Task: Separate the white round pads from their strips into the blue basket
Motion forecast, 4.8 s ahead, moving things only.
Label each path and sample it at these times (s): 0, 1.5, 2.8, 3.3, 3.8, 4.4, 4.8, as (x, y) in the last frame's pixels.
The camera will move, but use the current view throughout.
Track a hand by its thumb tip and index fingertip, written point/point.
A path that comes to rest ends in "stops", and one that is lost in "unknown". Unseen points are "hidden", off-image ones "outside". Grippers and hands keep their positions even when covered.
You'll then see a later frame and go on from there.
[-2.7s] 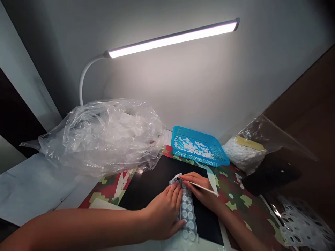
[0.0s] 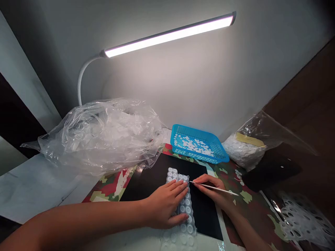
slim white craft knife: (213, 188) (213, 185) (215, 194) (214, 198) (211, 197) (216, 199) (212, 200)
left hand: (188, 220)/(191, 190) (185, 215)/(190, 197) stops
right hand: (197, 185)/(196, 184) (197, 186)/(200, 186) (195, 188)/(197, 190) (195, 191)/(195, 192) (193, 187)/(192, 190) (196, 191)/(195, 193) (195, 190)/(192, 190)

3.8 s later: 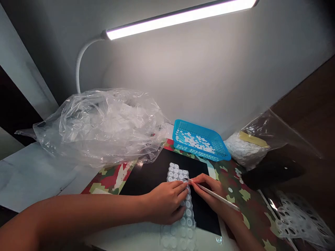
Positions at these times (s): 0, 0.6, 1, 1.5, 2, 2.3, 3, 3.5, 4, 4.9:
slim white craft knife: (213, 194) (217, 196) (212, 197) (213, 191) (208, 200) (208, 201) (204, 192) (204, 191) (199, 197) (204, 193)
right hand: (194, 184)/(193, 186) (196, 187)/(196, 189) (196, 186)/(192, 186) (196, 179)/(195, 178) (192, 190)/(189, 189) (192, 192)/(189, 191) (191, 182)/(187, 181) (187, 185)/(187, 185) (187, 187)/(181, 183) (186, 185)/(186, 185)

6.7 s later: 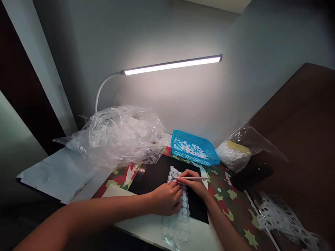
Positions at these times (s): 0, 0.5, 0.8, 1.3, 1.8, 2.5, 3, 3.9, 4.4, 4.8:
slim white craft knife: (193, 178) (194, 181) (194, 180) (193, 181) (191, 179) (191, 177) (190, 193) (198, 191) (192, 196) (189, 189)
left hand: (181, 205)/(182, 195) (179, 205)/(179, 193) (179, 207)/(181, 193) (179, 208)/(181, 193) (176, 205)/(178, 192) (176, 203)/(177, 189) stops
right hand: (179, 180)/(180, 179) (181, 183)/(181, 182) (181, 184)/(181, 182) (181, 184)/(180, 183) (176, 180)/(178, 181) (175, 178)/(179, 180) (179, 187)/(174, 186) (185, 184)/(183, 186) (184, 188)/(178, 189) (182, 180)/(178, 181)

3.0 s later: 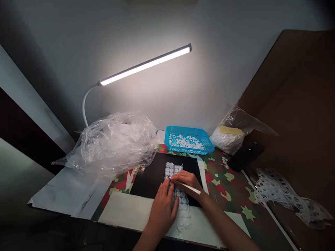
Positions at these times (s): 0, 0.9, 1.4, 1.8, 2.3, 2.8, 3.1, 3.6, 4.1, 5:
slim white craft knife: (186, 185) (193, 182) (188, 188) (185, 182) (203, 185) (196, 189) (189, 185) (206, 188) (200, 191) (205, 189)
left hand: (177, 198)/(175, 184) (177, 198)/(177, 182) (178, 197)/(177, 182) (178, 196)/(177, 183) (182, 201)/(184, 186) (182, 201)/(184, 186) stops
right hand: (174, 182)/(171, 182) (180, 179)/(179, 180) (179, 183)/(175, 184) (177, 175)/(174, 176) (189, 180)/(188, 180) (185, 182)/(183, 184) (181, 179)/(179, 181) (192, 182)/(190, 182) (190, 184)/(188, 185) unknown

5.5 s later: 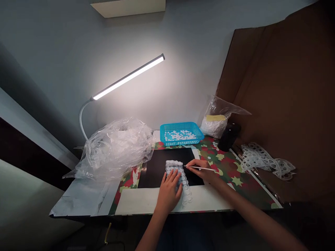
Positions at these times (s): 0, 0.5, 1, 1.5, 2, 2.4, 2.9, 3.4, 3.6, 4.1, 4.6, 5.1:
slim white craft knife: (200, 168) (198, 174) (191, 176) (199, 170) (196, 172) (192, 176) (187, 171) (193, 164) (188, 170) (188, 175) (184, 173) (184, 175)
right hand: (189, 167)/(188, 168) (188, 171)/(186, 174) (185, 172)/(179, 171) (187, 170)/(186, 171) (185, 170)/(183, 172) (183, 173)/(181, 176) (180, 168)/(179, 171) (181, 165)/(182, 168) (177, 170)/(177, 172) (178, 173)/(177, 175) (176, 169)/(175, 172) (174, 173)/(173, 176)

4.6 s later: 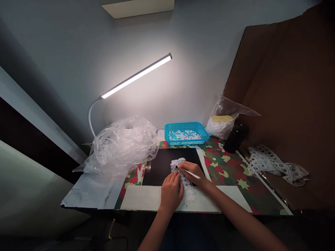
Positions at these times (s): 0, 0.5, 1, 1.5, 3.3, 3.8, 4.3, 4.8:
slim white craft knife: (188, 172) (188, 174) (184, 174) (192, 171) (187, 179) (195, 175) (194, 176) (189, 175)
left hand: (180, 183)/(182, 175) (180, 183)/(182, 176) (179, 183)/(182, 174) (180, 182)/(182, 174) (182, 191)/(181, 178) stops
right hand: (180, 169)/(179, 171) (179, 172)/(177, 174) (177, 171)/(176, 173) (180, 169)/(180, 172) (178, 176)/(176, 178) (182, 173)/(182, 175) (183, 174)/(183, 176) (181, 171)/(178, 173)

